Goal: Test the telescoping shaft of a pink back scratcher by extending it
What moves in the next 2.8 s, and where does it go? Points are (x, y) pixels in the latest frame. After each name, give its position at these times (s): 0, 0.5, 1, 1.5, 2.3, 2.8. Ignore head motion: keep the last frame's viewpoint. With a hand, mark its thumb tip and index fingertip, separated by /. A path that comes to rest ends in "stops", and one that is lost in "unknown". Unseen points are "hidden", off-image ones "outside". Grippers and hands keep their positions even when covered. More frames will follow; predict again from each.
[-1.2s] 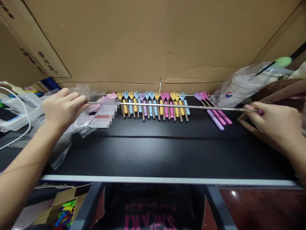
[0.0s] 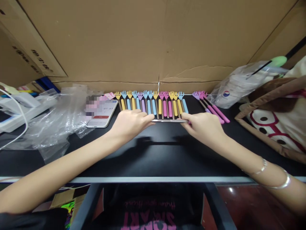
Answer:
pink telescoping back scratcher: (167, 121) (168, 122) (167, 121) (167, 123) (166, 129) (165, 130)
left hand: (152, 121)/(144, 123) (158, 122)/(152, 122) (151, 119)/(146, 120) (153, 124)/(148, 123) (146, 130)/(145, 126) (142, 132)/(142, 126)
right hand: (183, 121)/(187, 125) (175, 123)/(178, 124) (178, 125)/(183, 124) (175, 126)/(183, 126) (181, 132)/(179, 129) (183, 133)/(182, 130)

